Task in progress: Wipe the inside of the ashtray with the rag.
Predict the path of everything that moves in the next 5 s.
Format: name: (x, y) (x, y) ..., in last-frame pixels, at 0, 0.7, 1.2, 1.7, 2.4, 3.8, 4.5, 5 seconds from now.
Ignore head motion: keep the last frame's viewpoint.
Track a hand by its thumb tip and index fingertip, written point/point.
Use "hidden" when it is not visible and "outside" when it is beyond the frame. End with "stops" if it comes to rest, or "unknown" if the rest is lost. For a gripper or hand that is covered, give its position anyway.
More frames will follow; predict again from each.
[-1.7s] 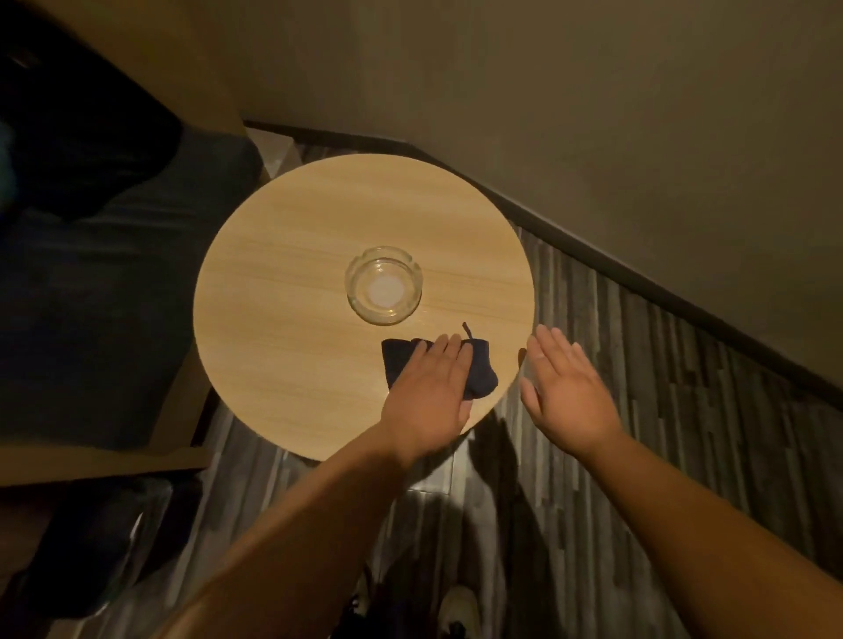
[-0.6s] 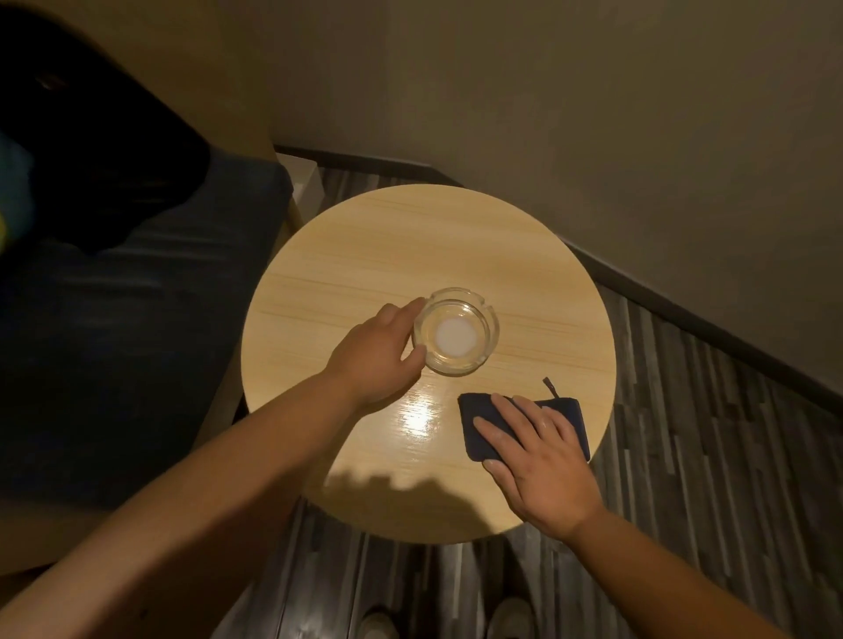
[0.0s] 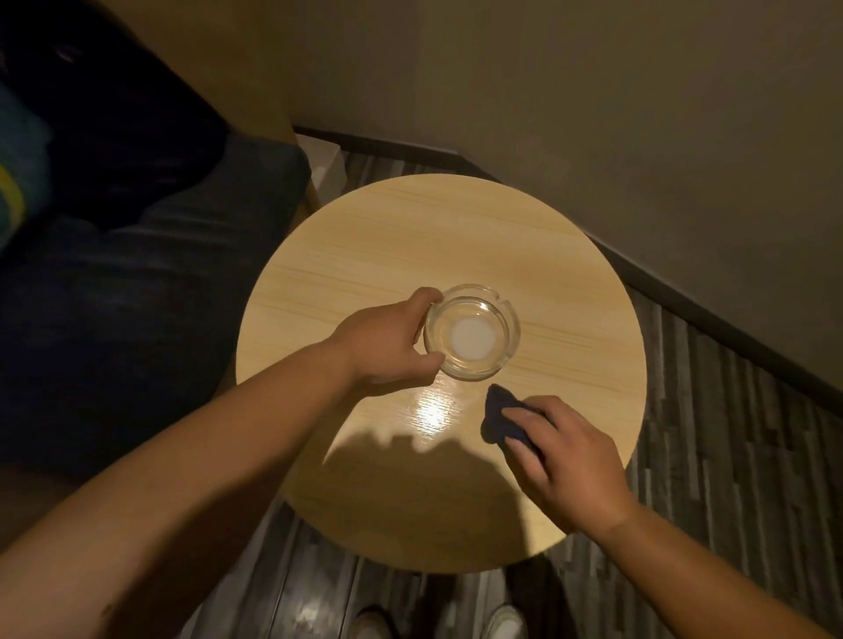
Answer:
clear glass ashtray: (472, 332) (458, 328) (458, 329) (458, 330) (455, 323) stops
dark blue rag: (511, 419) (455, 344) (445, 334) (441, 328) (441, 322) (450, 333) (452, 316) (465, 312)
left hand: (444, 356)/(441, 290) (437, 360)/(435, 298) (438, 359)/(433, 295) (437, 359)/(430, 297) (440, 354)/(425, 295) stops
right hand: (511, 440)/(506, 411) (454, 356)/(454, 349) (452, 349)/(447, 338) (439, 340)/(436, 338) (438, 352)/(432, 323) (448, 342)/(432, 331) (453, 317)/(450, 309) (469, 317)/(468, 303)

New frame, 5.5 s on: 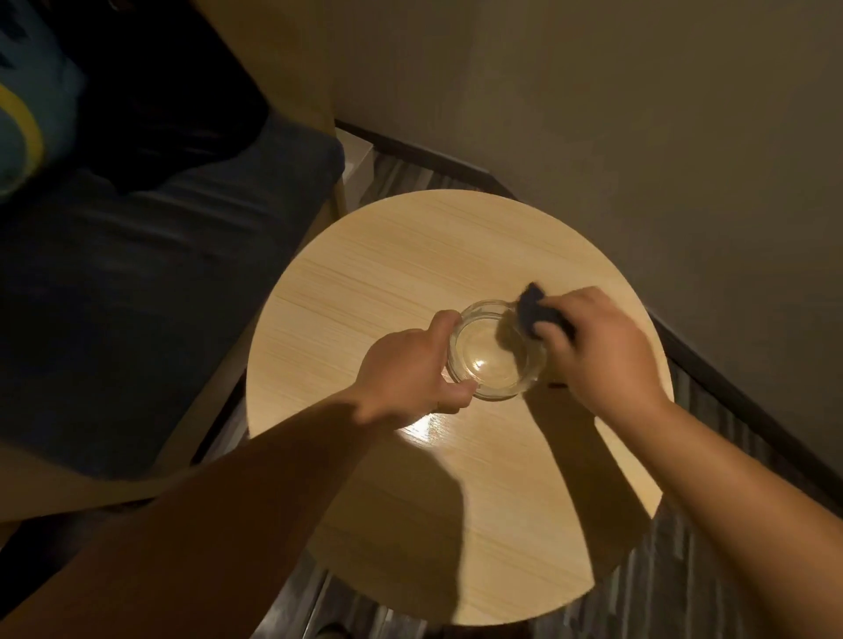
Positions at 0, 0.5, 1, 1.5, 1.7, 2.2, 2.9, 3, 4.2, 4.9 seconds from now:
clear glass ashtray: (495, 349) (493, 349) (481, 350) (482, 370) (485, 369) (485, 362) (474, 380) (477, 378) (470, 381) (476, 395)
dark blue rag: (543, 315) (556, 355) (529, 399) (557, 359) (562, 357) (536, 424) (553, 372) (554, 372) (543, 443) (554, 396)
left hand: (475, 378)/(456, 313) (474, 380)/(457, 314) (487, 393)/(441, 343) (484, 310)/(464, 303) (482, 316)/(460, 311) (449, 322)/(440, 324) (467, 329)/(449, 326) (464, 330)/(447, 326) (422, 366)/(410, 372) (462, 344)/(450, 334)
right hand: (542, 318)/(535, 305) (541, 309)/(527, 329) (530, 368)/(520, 370) (516, 333)/(512, 338) (518, 331)/(514, 339) (530, 389)/(518, 389) (511, 342)/(502, 339) (513, 340)/(502, 337) (520, 385)/(513, 413) (510, 349)/(504, 365)

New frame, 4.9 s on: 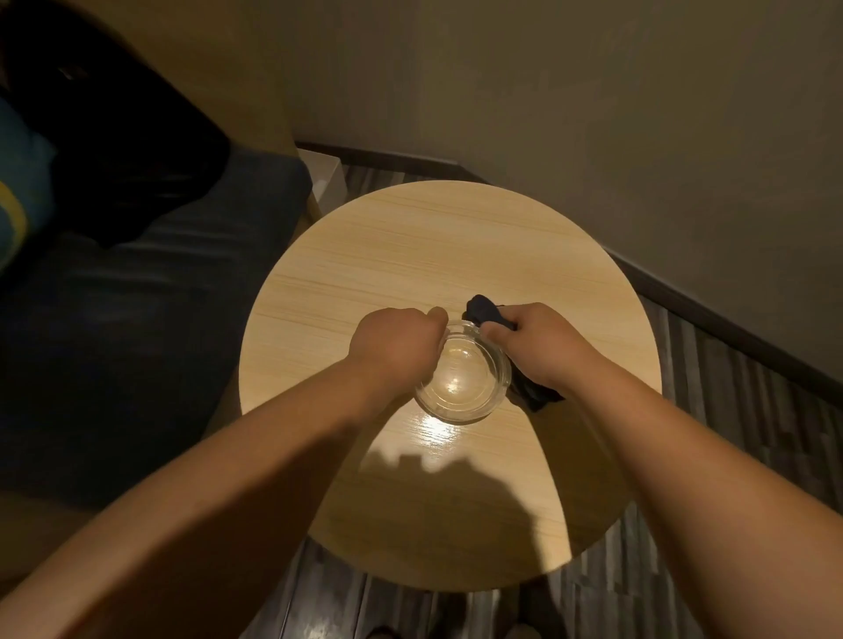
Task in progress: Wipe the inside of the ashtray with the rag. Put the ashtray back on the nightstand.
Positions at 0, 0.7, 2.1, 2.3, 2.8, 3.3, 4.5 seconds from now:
clear glass ashtray: (461, 373) (460, 361) (458, 370) (458, 370) (457, 368) (425, 286) hidden
dark blue rag: (508, 350) (517, 411) (620, 419) (620, 419) (620, 419) (620, 419) hidden
left hand: (438, 327)/(426, 320) (421, 328)/(415, 319) (439, 375)/(416, 320) (438, 420)/(406, 317) (448, 413)/(419, 325) (416, 363)/(373, 231) unknown
right hand: (482, 322)/(479, 338) (515, 372)/(493, 386) (474, 421)/(499, 322) (466, 429)/(491, 317) (465, 424)/(484, 323) (447, 368)/(456, 215) unknown

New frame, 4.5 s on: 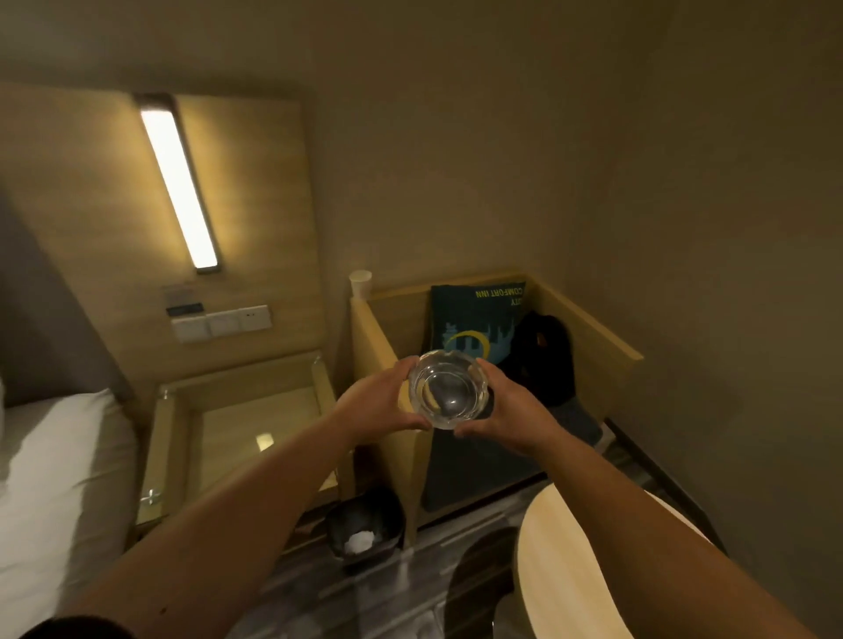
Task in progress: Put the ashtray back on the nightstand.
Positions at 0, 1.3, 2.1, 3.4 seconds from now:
clear glass ashtray: (448, 389) (132, 327) (156, 362) (166, 385)
left hand: (433, 424)/(425, 357) (131, 354)/(105, 316) (156, 376)/(144, 354) (164, 401)/(153, 377)
right hand: (453, 433)/(465, 359) (141, 354)/(140, 303) (166, 381)/(165, 349) (175, 401)/(180, 368)

